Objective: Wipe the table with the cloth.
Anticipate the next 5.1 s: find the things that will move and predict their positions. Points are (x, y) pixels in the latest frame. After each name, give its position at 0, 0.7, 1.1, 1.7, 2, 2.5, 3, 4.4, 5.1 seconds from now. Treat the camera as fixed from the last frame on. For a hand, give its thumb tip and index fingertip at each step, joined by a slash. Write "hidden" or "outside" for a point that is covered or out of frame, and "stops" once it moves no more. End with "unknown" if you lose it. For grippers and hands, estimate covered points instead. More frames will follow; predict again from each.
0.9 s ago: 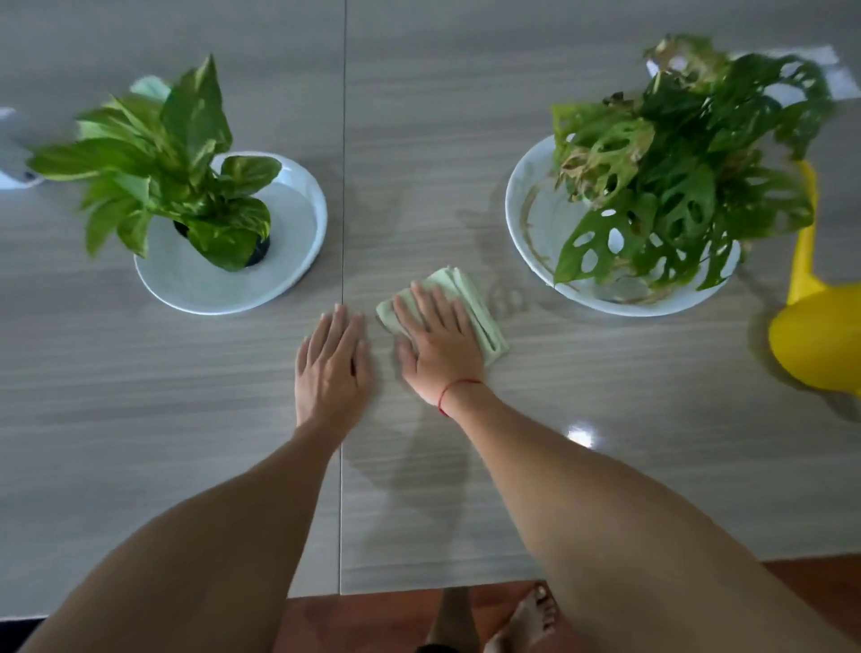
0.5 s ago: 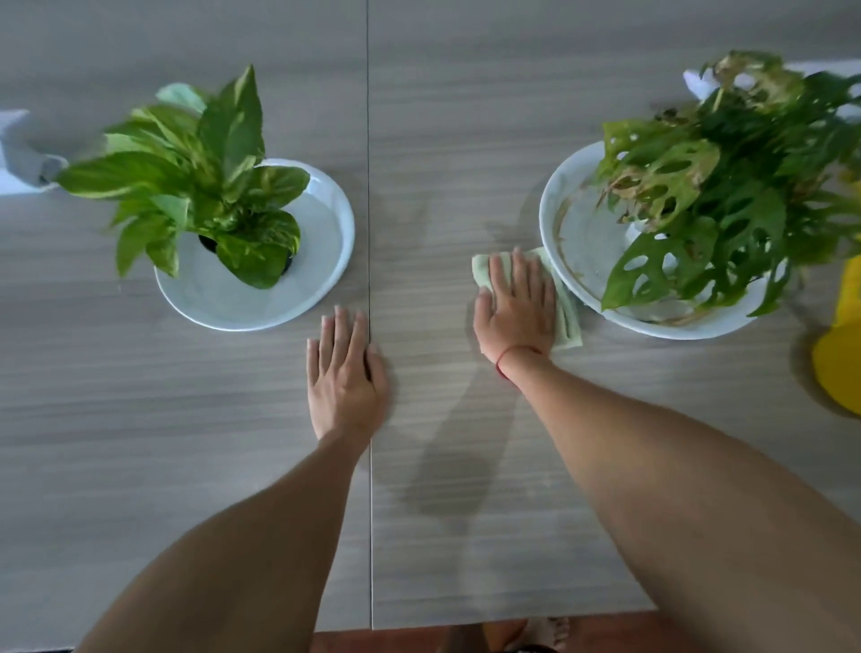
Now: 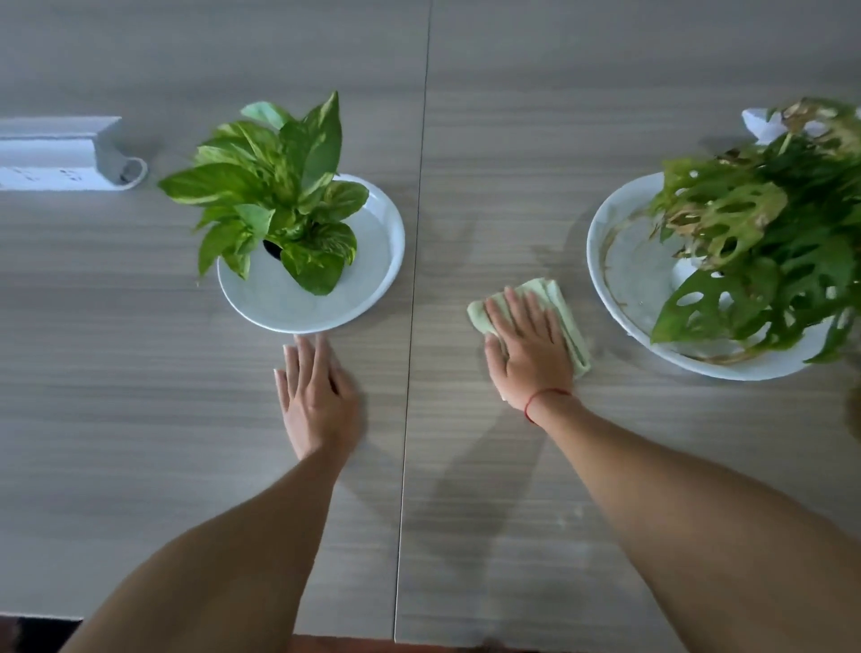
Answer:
light green folded cloth: (533, 327) (525, 308) (460, 297) (523, 343) (452, 434) (461, 444) (579, 434) (779, 472) (806, 426)
left hand: (327, 368)/(315, 334) (328, 382)/(299, 356) (327, 380)/(299, 353) (324, 382)/(298, 353) (317, 409)/(290, 378) (330, 440)/(299, 410) (326, 452)/(306, 426) (546, 429)/(520, 386) (602, 376)/(574, 337)
right hand: (493, 336)/(491, 302) (487, 317)/(485, 283) (422, 317)/(415, 288) (479, 350)/(485, 311) (417, 470)/(405, 428) (415, 465)/(413, 418) (530, 432)/(539, 387) (732, 462)/(728, 416) (766, 407)/(780, 370)

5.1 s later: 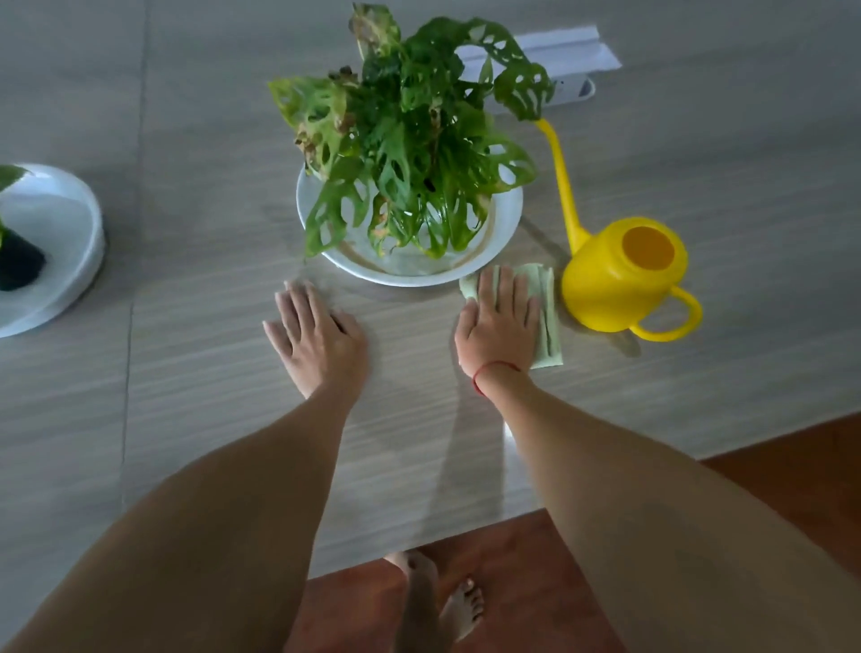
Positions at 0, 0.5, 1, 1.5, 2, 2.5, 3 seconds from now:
light green folded cloth: (513, 314) (502, 315) (559, 381) (309, 413) (304, 349) (199, 434) (33, 505)
left hand: (331, 313)/(301, 283) (334, 316)/(302, 278) (360, 387)/(337, 349) (166, 429)/(140, 395) (97, 436)/(62, 407) (139, 429)/(132, 449) (2, 508)/outside
right hand: (474, 305)/(491, 271) (463, 305)/(480, 268) (515, 383)/(521, 340) (258, 451)/(259, 407) (254, 359)/(263, 317) (250, 417)/(245, 377) (59, 514)/(76, 515)

